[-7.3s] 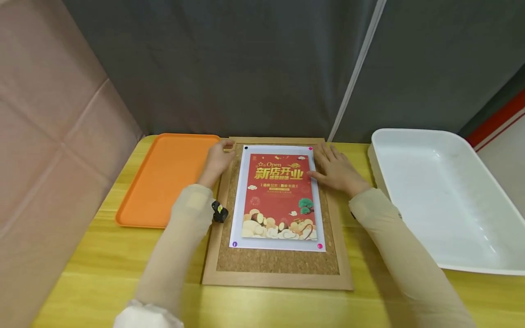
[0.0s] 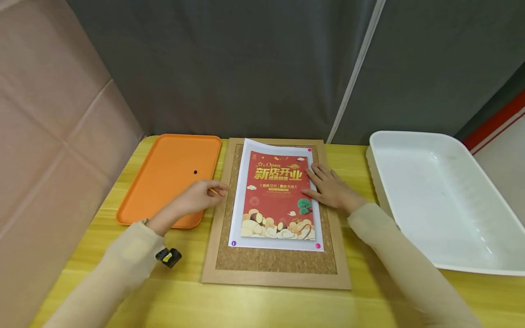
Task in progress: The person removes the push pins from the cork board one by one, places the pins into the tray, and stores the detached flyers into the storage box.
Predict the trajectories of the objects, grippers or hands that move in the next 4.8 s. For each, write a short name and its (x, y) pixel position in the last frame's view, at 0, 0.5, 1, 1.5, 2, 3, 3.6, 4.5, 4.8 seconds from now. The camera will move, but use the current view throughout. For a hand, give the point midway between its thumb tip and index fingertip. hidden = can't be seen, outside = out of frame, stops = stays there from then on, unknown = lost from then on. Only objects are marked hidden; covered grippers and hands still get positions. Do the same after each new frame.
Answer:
left hand: (224, 196) (236, 214) (237, 228) (235, 241) (233, 245) (232, 249) stops

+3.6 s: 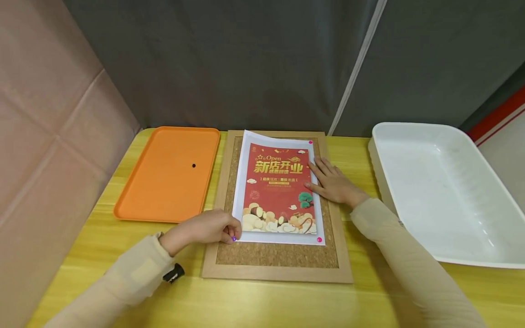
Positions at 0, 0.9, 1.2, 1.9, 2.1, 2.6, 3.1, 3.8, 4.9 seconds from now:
purple push pin: (234, 238) (234, 238) (235, 238) (237, 231) (237, 222) (230, 189) (211, 173) (189, 169) (192, 172)
left hand: (233, 244) (232, 244) (231, 243) (233, 237) (234, 227) (230, 192) (209, 174) (188, 171) (191, 172)

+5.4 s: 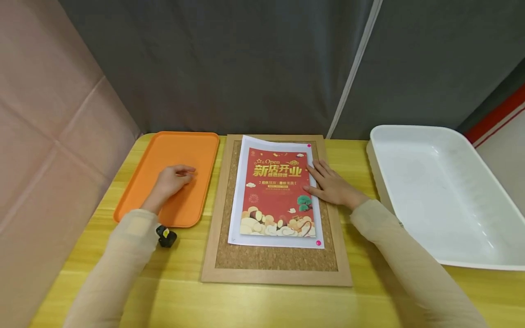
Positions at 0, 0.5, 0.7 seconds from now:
left hand: (192, 173) (214, 158) (229, 151)
right hand: (307, 176) (318, 163) (326, 159)

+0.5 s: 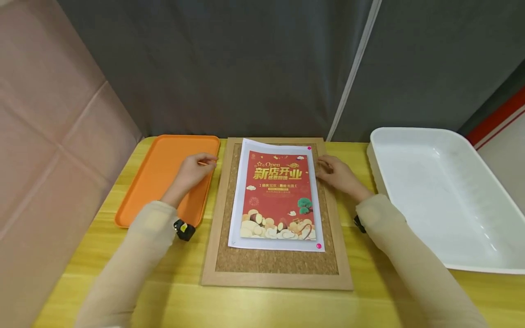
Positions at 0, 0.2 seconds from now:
left hand: (215, 161) (229, 155)

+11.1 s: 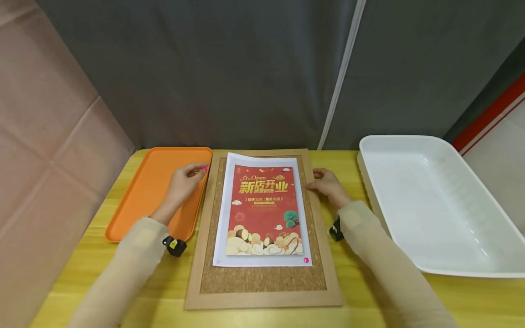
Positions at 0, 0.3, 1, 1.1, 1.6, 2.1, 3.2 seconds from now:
pink push pin: (204, 169) (186, 173) (177, 182) (177, 184) (176, 188) hidden (175, 189)
left hand: (204, 167) (185, 171) (175, 184) (175, 185) (174, 186) (209, 176) (302, 249)

